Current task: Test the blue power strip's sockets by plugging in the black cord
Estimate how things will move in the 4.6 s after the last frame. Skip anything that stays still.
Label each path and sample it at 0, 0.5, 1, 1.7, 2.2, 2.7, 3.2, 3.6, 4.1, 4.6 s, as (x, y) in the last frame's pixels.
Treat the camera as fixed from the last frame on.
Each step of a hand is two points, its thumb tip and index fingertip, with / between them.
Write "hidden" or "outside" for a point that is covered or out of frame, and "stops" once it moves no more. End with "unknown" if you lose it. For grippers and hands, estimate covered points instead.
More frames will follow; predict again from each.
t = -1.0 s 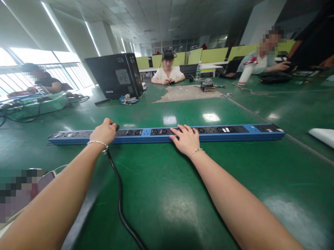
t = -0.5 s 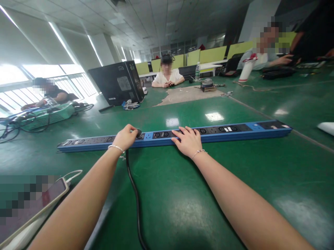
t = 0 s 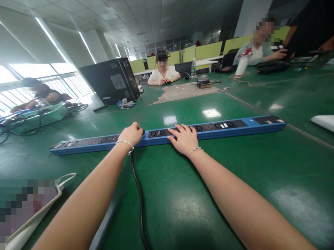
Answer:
black power cord with plug: (139, 187) (139, 187) (139, 187) (141, 184) (143, 184) (144, 184) (180, 181) (186, 181) (185, 183) (184, 182)
left hand: (142, 130)/(140, 131) (144, 129)/(142, 130) (144, 131)/(142, 132) (143, 129)/(143, 133) (139, 141)/(142, 133) (140, 139)/(143, 132) (147, 139)/(143, 132) unknown
right hand: (169, 137)/(169, 130) (169, 137)/(169, 130) (169, 136)/(169, 130) (157, 138)/(155, 133) (138, 133)/(141, 131) (140, 132)/(141, 130) (165, 124)/(166, 124) (171, 126)/(172, 126) (170, 129)/(170, 128) (169, 130)/(170, 129)

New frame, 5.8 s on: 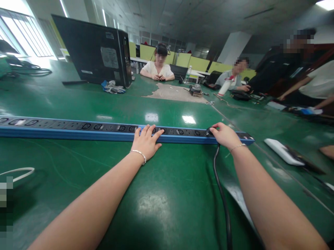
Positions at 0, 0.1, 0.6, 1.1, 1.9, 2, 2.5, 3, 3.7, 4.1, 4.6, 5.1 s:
black power cord with plug: (219, 185) (219, 185) (223, 185) (223, 186) (247, 179) (252, 183) (256, 187) (256, 188) (256, 190) (255, 189) (269, 194) (264, 194)
right hand: (211, 129)/(211, 129) (208, 129)/(209, 129) (206, 130)/(207, 131) (205, 131)/(206, 131) (239, 118)/(237, 116) (238, 123)/(236, 122) (232, 131)/(230, 130) (231, 130)/(230, 131) (229, 132)/(228, 132) (229, 132)/(228, 132) (247, 127)/(246, 127) (237, 132)/(237, 132)

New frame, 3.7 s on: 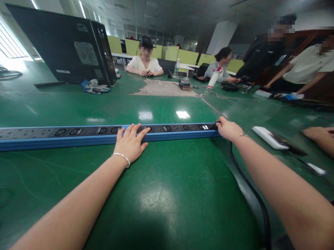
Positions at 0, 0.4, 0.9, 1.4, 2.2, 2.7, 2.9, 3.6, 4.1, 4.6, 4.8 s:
black power cord with plug: (245, 178) (244, 177) (256, 181) (253, 181) (252, 184) (254, 184) (249, 185) stops
right hand: (217, 124)/(217, 124) (217, 124)/(217, 124) (233, 117)/(233, 117) (225, 123)/(225, 123) (224, 124)/(224, 124) (231, 119)/(230, 120) (222, 122)/(221, 123) (217, 122)/(217, 123) stops

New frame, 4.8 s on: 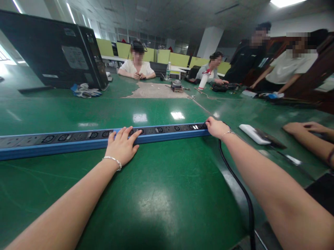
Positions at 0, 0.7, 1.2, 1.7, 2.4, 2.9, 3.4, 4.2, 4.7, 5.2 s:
black power cord with plug: (236, 178) (224, 180) (213, 179) (213, 180) (208, 178) (186, 181) (183, 181) (179, 184) (179, 185) (175, 178)
right hand: (206, 123)/(206, 123) (200, 117)/(198, 118) (186, 123)/(186, 124) (185, 124)/(185, 124) (183, 114)/(182, 116) (152, 122)/(152, 124) (149, 123)/(150, 124) (148, 126)/(149, 125) (149, 126)/(149, 125) (150, 126)/(152, 126)

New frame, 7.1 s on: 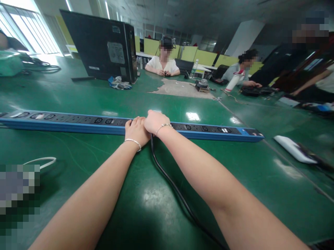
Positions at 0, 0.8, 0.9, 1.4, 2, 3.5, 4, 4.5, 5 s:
black power cord with plug: (167, 179) (164, 181) (164, 181) (164, 182) (119, 181) (120, 182) (135, 179) (145, 180) (146, 182)
left hand: (150, 130)/(148, 119) (154, 120)/(151, 121) (154, 120)/(151, 121) (155, 117)/(150, 118) (116, 112)/(111, 112) (122, 118)/(117, 118) (142, 111)/(136, 112) (152, 119)/(147, 119) (154, 120)/(149, 120)
right hand: (146, 117)/(148, 119) (176, 128)/(175, 123) (176, 128)/(175, 123) (169, 133)/(173, 122) (169, 133)/(173, 122) (169, 132)/(172, 122) (169, 132)/(172, 122) (169, 132)/(173, 122) (170, 133)/(176, 120)

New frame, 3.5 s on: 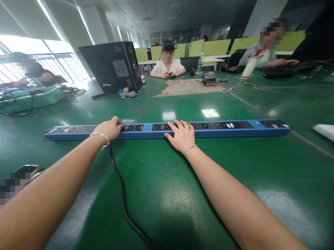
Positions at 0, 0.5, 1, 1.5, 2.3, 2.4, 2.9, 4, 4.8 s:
black power cord with plug: (122, 182) (129, 179) (142, 181) (144, 183) (144, 183) (149, 181) (168, 183) (174, 184) (175, 182)
left hand: (122, 125)/(119, 126) (134, 117)/(132, 119) (147, 123)/(144, 124) (149, 124)/(146, 124) (147, 121)/(144, 121) (147, 115)/(144, 116) (174, 121)/(172, 120) (177, 122)/(173, 119) (168, 128)/(164, 124)
right hand: (165, 134)/(169, 124) (165, 134)/(169, 124) (165, 134)/(169, 124) (167, 134)/(173, 121) (188, 135)/(191, 123) (187, 135)/(191, 123) (187, 135)/(191, 123) (187, 135)/(191, 123) (185, 126)/(183, 121)

